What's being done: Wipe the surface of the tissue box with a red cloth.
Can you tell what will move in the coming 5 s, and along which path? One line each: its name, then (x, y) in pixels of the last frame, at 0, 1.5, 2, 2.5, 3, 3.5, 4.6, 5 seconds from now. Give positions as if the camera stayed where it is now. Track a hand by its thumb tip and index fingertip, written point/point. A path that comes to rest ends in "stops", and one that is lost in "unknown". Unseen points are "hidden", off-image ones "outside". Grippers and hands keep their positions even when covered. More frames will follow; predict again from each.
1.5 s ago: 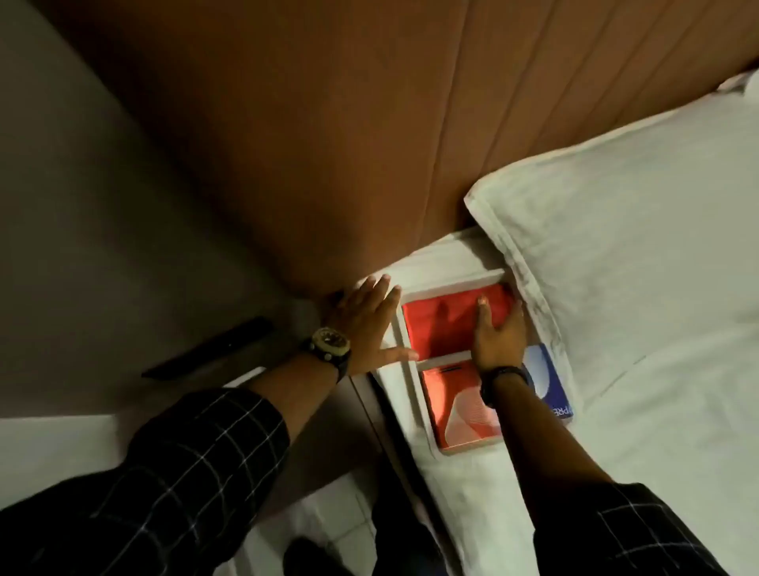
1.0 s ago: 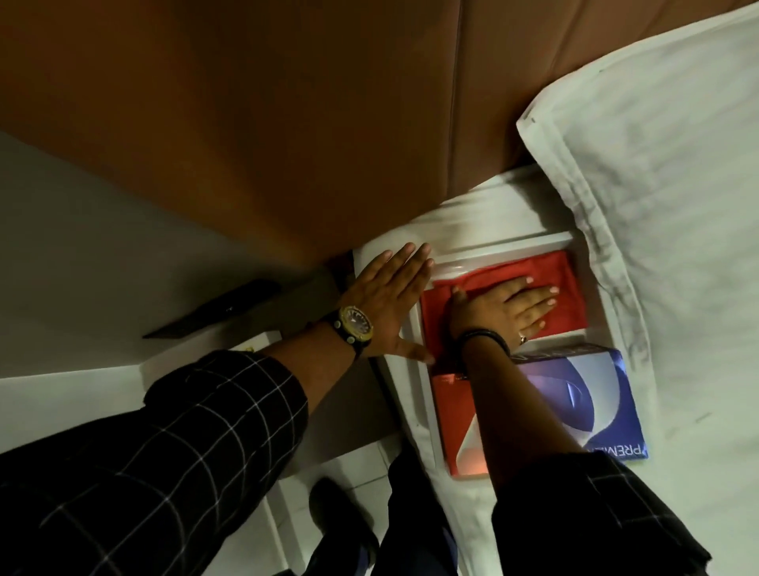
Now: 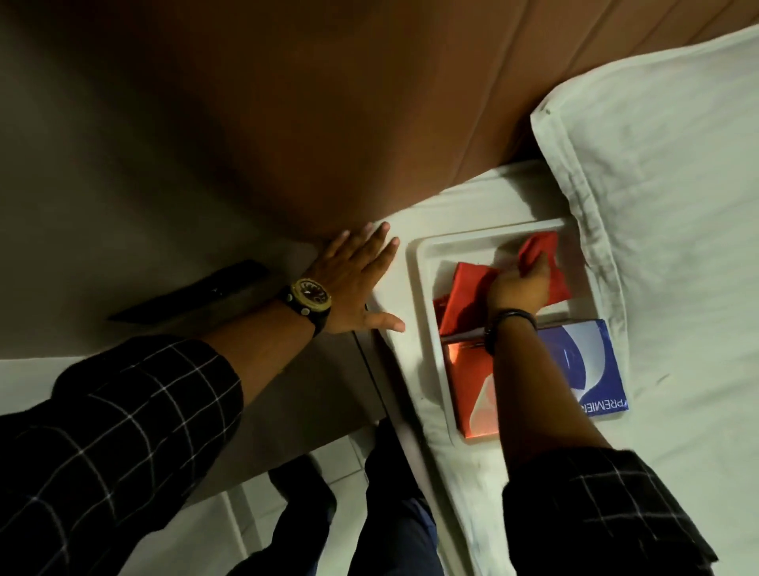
red cloth: (498, 289) (232, 349) (219, 356) (225, 356) (203, 361) (218, 355) (233, 349) (222, 358)
left hand: (403, 323)/(395, 234) (197, 413)/(160, 347) (195, 411)/(156, 347) (196, 412)/(161, 347) (194, 415)/(165, 349) (196, 413)/(160, 347) stops
right hand: (510, 272)/(530, 248) (212, 358)/(223, 326) (193, 355)/(220, 322) (211, 355)/(234, 330) (196, 355)/(208, 348) (203, 350)/(210, 321) (209, 348)/(216, 318) (206, 374)/(207, 344)

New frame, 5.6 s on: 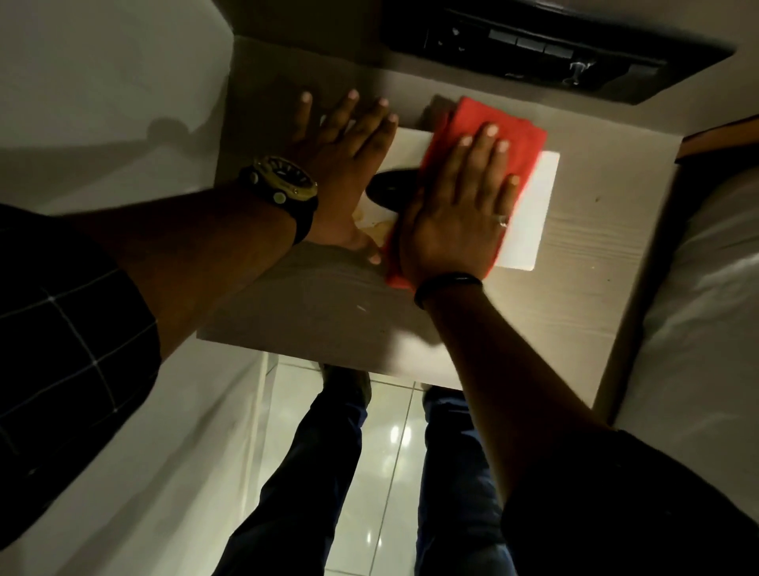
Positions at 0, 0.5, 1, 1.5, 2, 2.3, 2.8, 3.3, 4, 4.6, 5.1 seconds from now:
red cloth: (467, 192) (500, 211) (465, 203) (503, 206) (426, 200) (495, 215) (431, 228) (484, 191) (417, 184) (332, 181) (324, 201)
left hand: (377, 250)/(389, 112) (380, 257)/(392, 111) (381, 256)/(391, 110) (385, 256)/(396, 112) (379, 239)/(387, 112) (379, 251)/(387, 107) (376, 246)/(379, 106) (370, 245)/(376, 105) (489, 215)/(478, 123) (372, 168)/(358, 101) (363, 208)/(352, 147)
right hand: (423, 185)/(467, 139) (466, 225)/(492, 174) (423, 218)/(448, 163) (466, 205)/(513, 167) (384, 210)/(410, 163) (463, 220)/(504, 174) (400, 240)/(425, 192) (445, 164)/(500, 121) (520, 136)/(565, 97) (526, 142)/(572, 109) (523, 141)/(570, 110)

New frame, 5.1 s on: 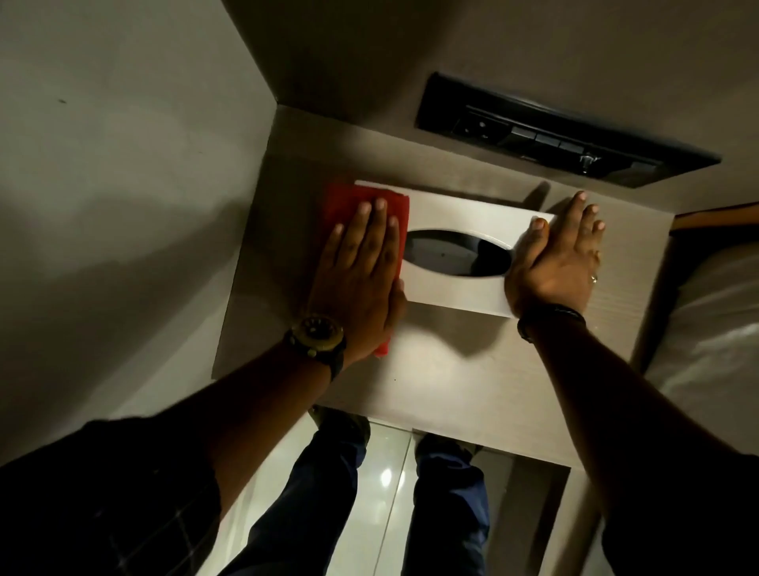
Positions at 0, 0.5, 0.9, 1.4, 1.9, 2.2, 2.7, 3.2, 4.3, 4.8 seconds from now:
red cloth: (362, 264) (365, 237) (427, 272) (382, 276) (372, 263) (378, 251) (375, 244) (402, 240) (380, 237) (431, 241)
left hand: (397, 272)/(390, 217) (411, 232)/(394, 172) (475, 324)/(471, 256) (455, 326)/(440, 262) (405, 303)/(422, 251) (418, 267)/(421, 207) (400, 224)/(350, 184) (461, 240)/(430, 176) (419, 228)/(384, 170) (482, 243)/(467, 182)

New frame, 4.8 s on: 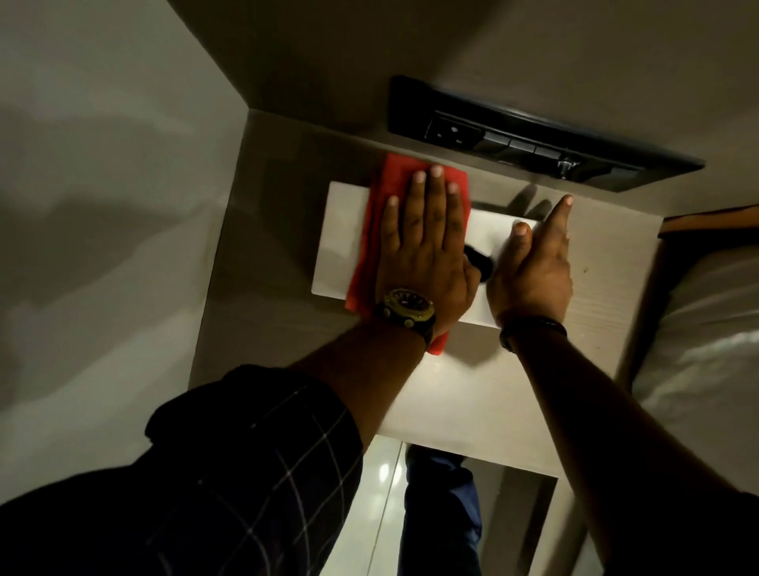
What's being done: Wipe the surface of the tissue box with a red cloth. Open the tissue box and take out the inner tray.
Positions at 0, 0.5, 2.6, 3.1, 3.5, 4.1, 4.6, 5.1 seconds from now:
red cloth: (409, 249) (421, 255) outside outside outside outside outside hidden
left hand: (462, 251)/(446, 189) (366, 220)/(353, 164) outside outside outside outside outside (339, 270)/(314, 258)
right hand: (522, 224)/(569, 194) (524, 224)/(571, 196) outside outside outside outside outside (575, 291)/(559, 300)

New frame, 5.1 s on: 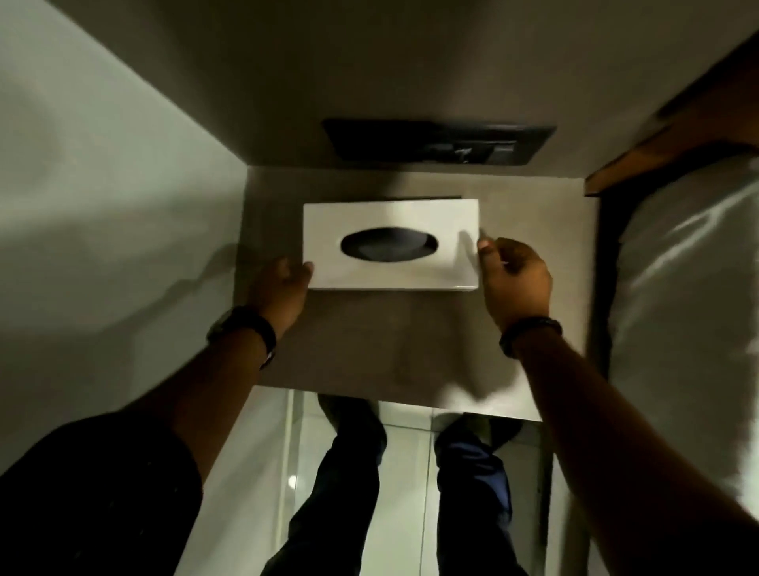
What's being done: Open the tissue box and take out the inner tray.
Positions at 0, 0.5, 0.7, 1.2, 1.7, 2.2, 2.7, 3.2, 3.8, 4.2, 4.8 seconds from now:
white tissue box cover with oval slot: (390, 245) (393, 241) (394, 243) (397, 249) (394, 246) (394, 248) (395, 249) (390, 248) (391, 249) (398, 240) (405, 353)
left hand: (310, 261)/(296, 259) (324, 242)/(319, 240) (326, 242)/(319, 239) (331, 240)/(322, 234) (327, 238)/(318, 233) (328, 242)/(320, 235) (329, 243)/(320, 237) (326, 241)/(318, 236) (331, 242)/(321, 236) (345, 240)/(321, 236) (357, 353)/(326, 353)
right hand: (482, 239)/(480, 252) (457, 232)/(460, 257) (459, 236)/(460, 261) (464, 244)/(465, 270) (462, 242)/(468, 266) (459, 248)/(465, 270) (457, 251)/(464, 274) (458, 237)/(467, 273) (449, 232)/(470, 257) (461, 216)/(474, 247) (473, 335)/(474, 359)

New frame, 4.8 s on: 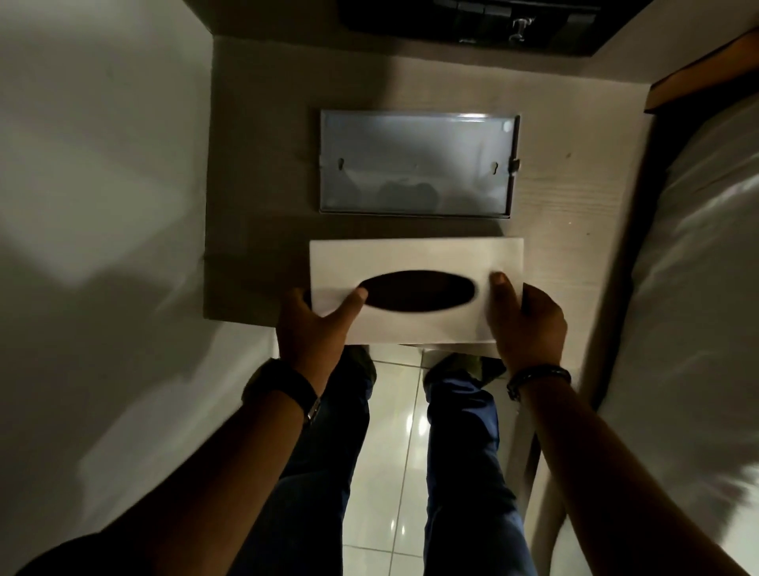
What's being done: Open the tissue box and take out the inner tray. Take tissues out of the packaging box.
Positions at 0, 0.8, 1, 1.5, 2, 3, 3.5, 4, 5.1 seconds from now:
white tissue box cover with oval slot: (417, 291) (419, 281) (419, 281) (414, 272) (401, 272) (400, 221) stops
grey inner tray of the tissue box: (417, 164) (430, 155) stops
left hand: (364, 290)/(325, 289) (366, 154)/(357, 148) (359, 173)/(336, 167) (347, 250)/(327, 236) (347, 242)/(283, 221) outside outside outside unknown
right hand: (501, 273)/(496, 300) (506, 166)/(508, 199) (519, 181)/(518, 209) (488, 258)/(500, 268) (527, 248)/(556, 249) outside outside unknown

